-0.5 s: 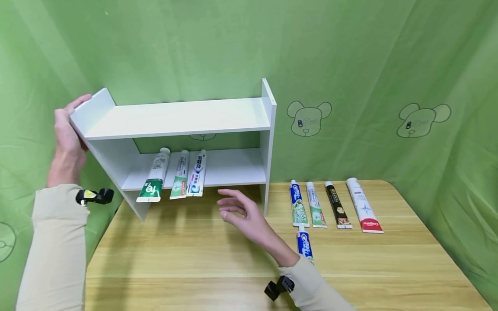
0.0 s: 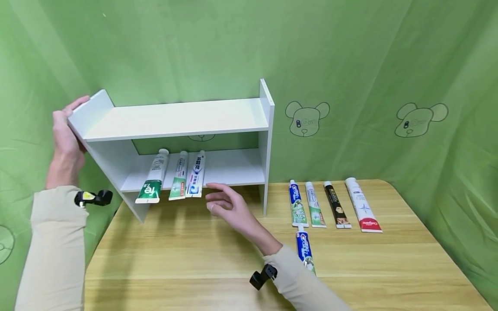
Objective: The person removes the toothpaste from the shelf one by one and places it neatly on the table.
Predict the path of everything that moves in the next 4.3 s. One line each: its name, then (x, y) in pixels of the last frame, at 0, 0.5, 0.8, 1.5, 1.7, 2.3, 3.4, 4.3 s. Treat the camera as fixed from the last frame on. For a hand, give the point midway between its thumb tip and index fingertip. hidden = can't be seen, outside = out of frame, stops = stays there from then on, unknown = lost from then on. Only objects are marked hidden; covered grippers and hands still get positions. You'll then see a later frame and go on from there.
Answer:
white and blue toothpaste tube: (196, 175) (196, 175) (197, 174) (197, 175) (197, 176) (197, 178) (200, 190) (201, 198)
right hand: (220, 194) (213, 184) (208, 181) (210, 182) (211, 183) (214, 185) (217, 199) (218, 207)

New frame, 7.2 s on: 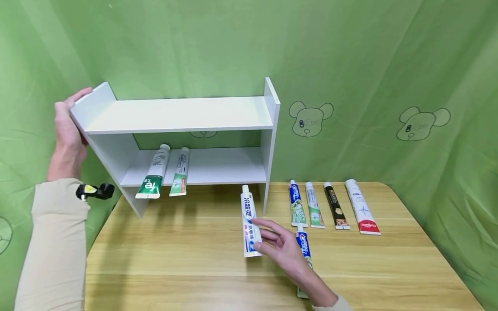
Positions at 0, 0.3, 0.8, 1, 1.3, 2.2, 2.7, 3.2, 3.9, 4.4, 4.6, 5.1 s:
white and blue toothpaste tube: (250, 221) (256, 222) (266, 224) (271, 226) (278, 227) (311, 236) (317, 245) (321, 255) (324, 262) (327, 262) stops
right hand: (265, 231) (272, 234) (283, 238) (290, 240) (300, 242) (329, 249) (338, 256) (339, 266) (341, 273) (343, 272) stops

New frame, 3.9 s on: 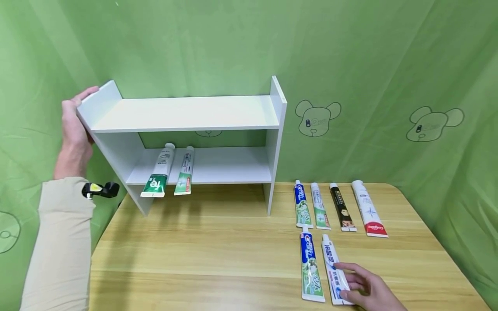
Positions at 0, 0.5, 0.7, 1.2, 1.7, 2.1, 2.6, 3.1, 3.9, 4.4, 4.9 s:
right hand: (346, 276) (349, 275) (350, 275) (352, 276) (350, 274) (351, 268) (340, 252) (329, 238) (295, 216) (271, 204) (250, 200)

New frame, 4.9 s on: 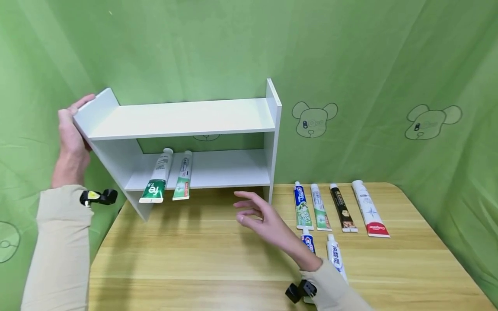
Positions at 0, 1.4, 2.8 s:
right hand: (248, 203) (208, 187) (200, 187)

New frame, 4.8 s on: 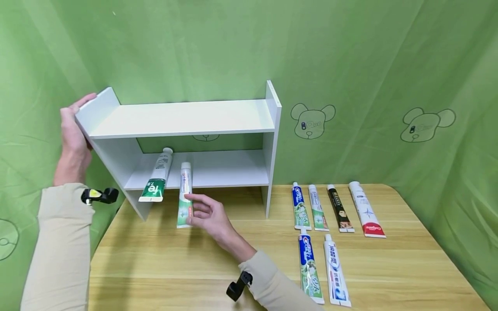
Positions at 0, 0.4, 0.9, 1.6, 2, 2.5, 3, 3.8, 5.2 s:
white and light green toothpaste tube: (185, 196) (189, 198) (195, 205) (208, 212) (220, 215) (235, 219) (250, 230) (264, 234) (332, 244)
right hand: (200, 208) (204, 210) (211, 218) (223, 226) (235, 229) (250, 233) (265, 243) (280, 248) (347, 253)

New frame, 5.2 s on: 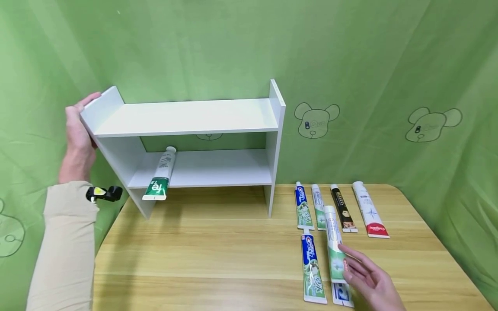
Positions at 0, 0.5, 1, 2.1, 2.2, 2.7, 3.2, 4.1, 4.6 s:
white and light green toothpaste tube: (335, 244) (349, 246) (361, 252) (365, 266) (365, 266) (367, 267) stops
right hand: (350, 253) (366, 255) (375, 264) (380, 274) (381, 275) (383, 278) (385, 279) (387, 279) (384, 274)

